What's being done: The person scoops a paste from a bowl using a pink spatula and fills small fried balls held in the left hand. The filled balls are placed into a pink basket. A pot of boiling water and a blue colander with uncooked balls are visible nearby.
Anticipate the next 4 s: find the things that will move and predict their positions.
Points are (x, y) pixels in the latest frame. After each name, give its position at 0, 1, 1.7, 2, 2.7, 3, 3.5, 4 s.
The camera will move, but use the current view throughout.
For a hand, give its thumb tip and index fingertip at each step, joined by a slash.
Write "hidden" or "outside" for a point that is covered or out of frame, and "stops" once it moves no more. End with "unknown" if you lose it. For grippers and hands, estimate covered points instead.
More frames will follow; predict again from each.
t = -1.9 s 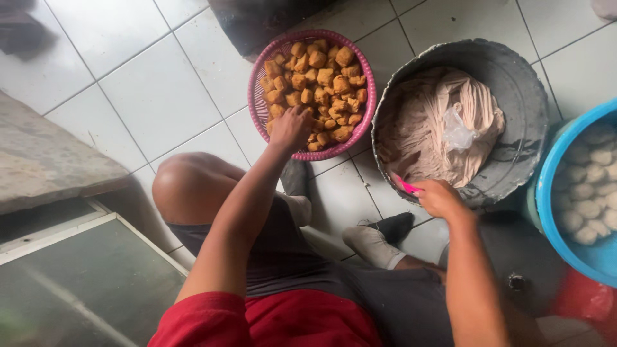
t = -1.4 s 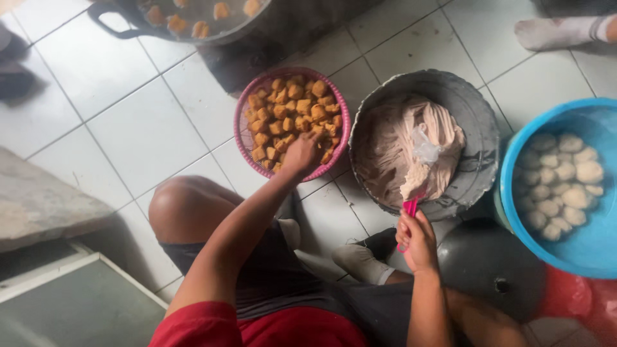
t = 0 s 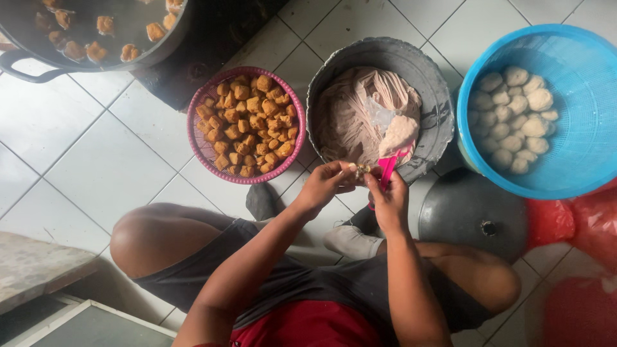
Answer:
pink spatula: (388, 167) (388, 167) (378, 172) (367, 175) (385, 176) (384, 173) (363, 176) (368, 171)
fried tofu ball: (361, 171) (356, 157) (337, 149) (352, 148) (129, 69) hidden hidden hidden
left hand: (351, 168)/(357, 171) (357, 168)/(355, 150) (341, 146)/(348, 137) (355, 154)/(354, 140) (127, 72)/(141, 73) (153, 85)/(158, 79) (265, 146)/(266, 141) (265, 152)/(264, 146)
right hand: (368, 177)/(370, 174) (388, 181)/(392, 177) (384, 188)/(388, 181) (377, 187)/(362, 189) (391, 180)/(376, 184) (389, 171)/(376, 177) (374, 185)/(371, 180) (373, 179)/(368, 178)

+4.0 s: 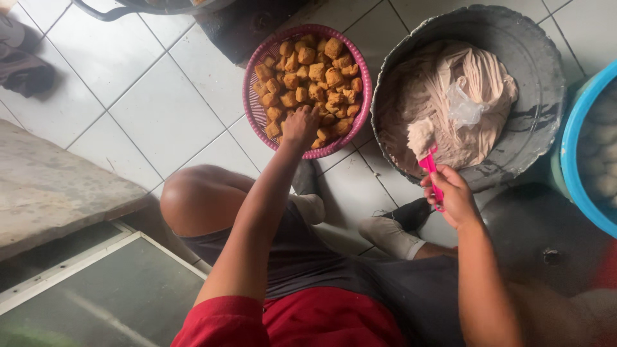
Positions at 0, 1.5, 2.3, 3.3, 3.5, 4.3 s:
pink spatula: (429, 165) (447, 173) (445, 186) (456, 186) (461, 183) (481, 179)
fried tofu ball: hidden (424, 176) (415, 141) (433, 154) (445, 162) (445, 150)
left hand: (314, 120)/(314, 113) (418, 181)/(416, 172) (414, 141)/(413, 136) (438, 167)/(437, 145) (438, 189)/(451, 143) (447, 168)/(455, 138)
right hand: (433, 175)/(427, 172) (424, 178)/(426, 173) (450, 191)/(429, 197) (463, 197)/(438, 191) (466, 200)/(452, 190) (481, 201)/(488, 197)

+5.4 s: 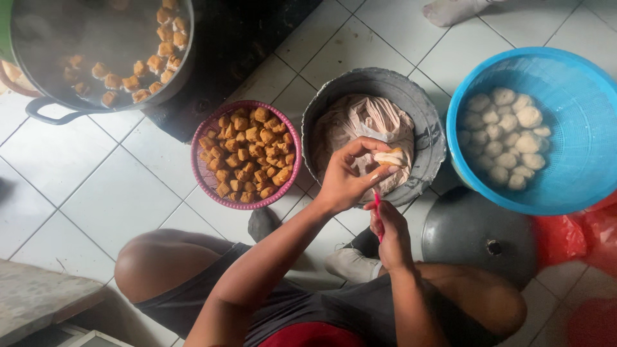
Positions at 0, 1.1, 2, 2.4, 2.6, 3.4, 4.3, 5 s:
pink spatula: (377, 202) (380, 189) (363, 202) (370, 191) (370, 198) (383, 183) (373, 191) (383, 188)
fried tofu ball: hidden hidden hidden hidden hidden (359, 193) (355, 178) (347, 171)
left hand: (388, 171)/(385, 152) (201, 124)/(200, 119) (223, 163)/(216, 154) (239, 171)/(234, 153) (240, 162)/(233, 147) (354, 193)/(358, 184) (352, 197)/(348, 159) (353, 183)/(346, 161)
right hand: (384, 204)/(367, 208) (389, 193)/(375, 200) (375, 201)/(374, 200) (376, 198)/(372, 198) (375, 205)/(373, 206) (368, 193)/(368, 193) (376, 202)/(372, 199) (382, 202)/(389, 198)

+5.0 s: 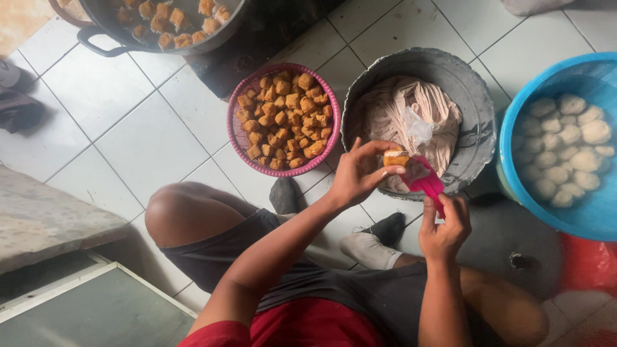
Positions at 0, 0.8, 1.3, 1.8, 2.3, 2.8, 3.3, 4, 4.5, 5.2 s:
pink spatula: (428, 183) (414, 190) (398, 193) (408, 189) (407, 184) (394, 190) (400, 189) (411, 179) stops
fried tofu ball: (395, 159) (399, 160) (317, 109) (183, 49) hidden hidden hidden hidden hidden hidden
fried tofu ball: hidden hidden hidden hidden hidden hidden hidden (389, 186) (378, 175) (396, 158)
left hand: (400, 173)/(396, 148) (395, 171)/(394, 148) (320, 111)/(321, 111) (194, 47)/(183, 39) (290, 140)/(288, 126) (287, 156)/(287, 154) (292, 155)/(289, 153) (363, 202)/(377, 188) (376, 171)/(377, 173) (386, 183)/(395, 139)
right hand: (424, 197)/(432, 195) (420, 201)/(405, 202) (404, 203)/(390, 204) (416, 194)/(399, 198) (415, 192)/(414, 186) (406, 194)/(403, 193) (400, 197)/(398, 194) (393, 187)/(393, 185) (402, 186)/(390, 188) (413, 186)/(409, 183)

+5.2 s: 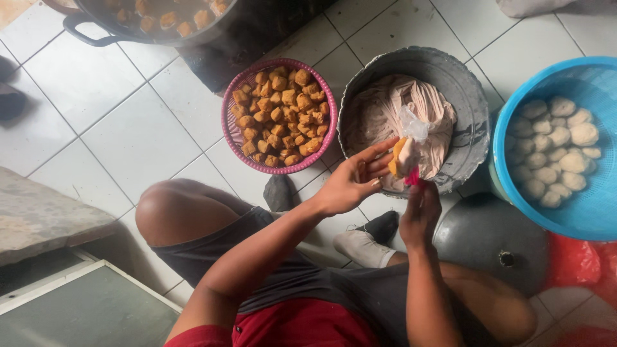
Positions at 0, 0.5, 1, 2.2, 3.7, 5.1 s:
pink spatula: (412, 176) (413, 174) (418, 171) (384, 178) (414, 187) (419, 180)
fried tofu ball: (399, 157) (383, 142) (379, 144) (352, 117) hidden hidden
left hand: (388, 183)/(397, 138) (385, 159)/(385, 133) (374, 153)/(384, 132) (352, 128)/(350, 114) (277, 139)/(281, 123) (395, 200)/(391, 187)
right hand: (415, 185)/(410, 183) (419, 188)/(424, 187) (421, 190)/(427, 186) (390, 190)/(377, 193) (425, 195)/(423, 193) (399, 185)/(404, 186)

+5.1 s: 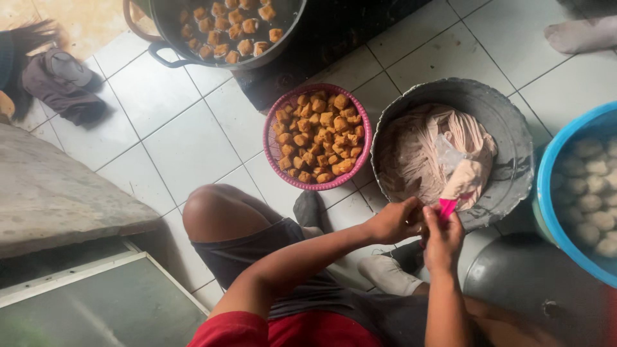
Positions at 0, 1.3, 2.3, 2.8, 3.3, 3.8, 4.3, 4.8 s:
pink spatula: (447, 206) (452, 204) (459, 201) (430, 201) (450, 227) (445, 220) stops
fried tofu ball: (421, 218) (432, 182) (422, 158) (434, 167) (291, 93) hidden hidden hidden
left hand: (420, 224)/(417, 210) (425, 197)/(439, 169) (416, 167)/(417, 152) (437, 178)/(439, 160) (297, 93)/(293, 92) (309, 112)/(305, 103) (330, 141)/(327, 131) (327, 113)/(322, 102)
right hand: (426, 209)/(431, 210) (451, 217)/(451, 212) (463, 220)/(472, 216) (443, 217)/(430, 215) (458, 229)/(438, 231) (452, 218)/(435, 221) (450, 226)/(439, 226) (441, 226)/(433, 225)

